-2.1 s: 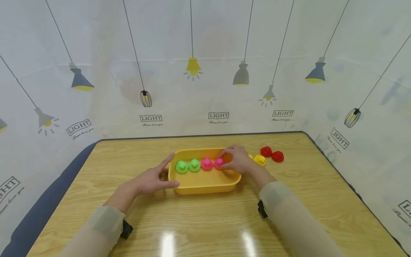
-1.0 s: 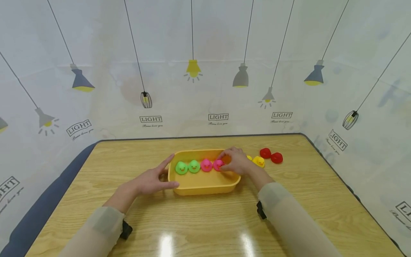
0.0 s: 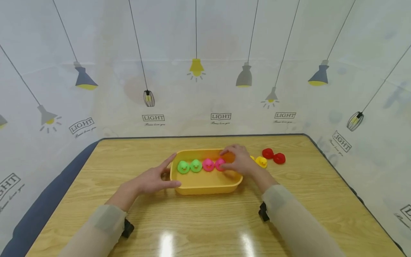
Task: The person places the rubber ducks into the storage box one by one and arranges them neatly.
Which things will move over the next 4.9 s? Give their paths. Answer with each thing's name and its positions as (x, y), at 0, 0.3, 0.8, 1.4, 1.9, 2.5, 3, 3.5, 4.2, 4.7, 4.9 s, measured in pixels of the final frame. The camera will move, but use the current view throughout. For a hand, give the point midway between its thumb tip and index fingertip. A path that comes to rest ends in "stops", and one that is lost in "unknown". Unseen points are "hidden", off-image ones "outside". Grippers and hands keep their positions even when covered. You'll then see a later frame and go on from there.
red rubber duck: (279, 158) (279, 158) (279, 158) (279, 158) (279, 158) (279, 158) (279, 158) (281, 160) (275, 159) (249, 161) (238, 163)
right hand: (220, 160) (226, 152) (244, 157) (269, 166) (279, 160) (276, 155) (275, 155) (278, 157) (272, 158) (249, 160) (237, 162)

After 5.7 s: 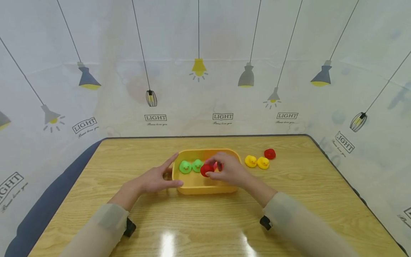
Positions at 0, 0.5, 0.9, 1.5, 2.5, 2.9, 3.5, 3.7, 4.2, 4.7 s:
red rubber duck: (207, 170) (192, 176) (189, 180) (187, 180) stops
right hand: (207, 168) (192, 173) (189, 176) (188, 176) (187, 175) (191, 173) (214, 168) (226, 168) (253, 169) (269, 163)

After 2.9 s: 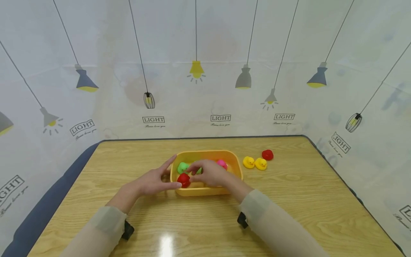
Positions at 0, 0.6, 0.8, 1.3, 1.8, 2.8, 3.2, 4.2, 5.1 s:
right hand: (189, 174) (212, 170) (224, 169) (251, 170) (267, 164) (268, 153) (266, 152) (266, 153) (262, 151)

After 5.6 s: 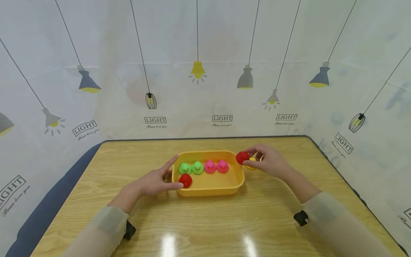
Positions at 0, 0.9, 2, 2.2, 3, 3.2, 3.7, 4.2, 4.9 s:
red rubber duck: (243, 158) (213, 173) (200, 181) stops
right hand: (242, 158) (214, 172) (200, 178) (200, 178) (200, 176) (201, 176) (211, 172) (231, 169) (257, 171)

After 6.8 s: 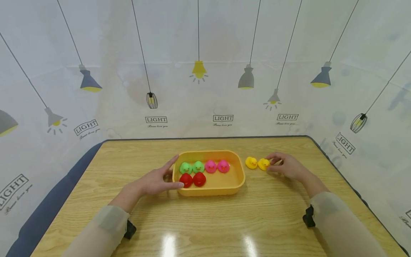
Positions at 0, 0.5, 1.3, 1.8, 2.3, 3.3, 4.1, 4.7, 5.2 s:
yellow rubber duck: (264, 164) (266, 163) (240, 164) (223, 168) (214, 171) (213, 178) stops
right hand: (263, 162) (264, 161) (241, 163) (225, 168) (215, 170) (215, 176) stops

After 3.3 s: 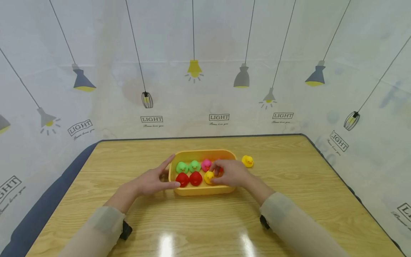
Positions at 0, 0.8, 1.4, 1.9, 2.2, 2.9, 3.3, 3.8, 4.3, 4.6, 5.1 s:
right hand: (212, 175) (211, 175) (212, 175) (211, 173) (213, 169) (244, 165) (257, 168) (258, 165) (251, 160) (248, 159) (248, 159)

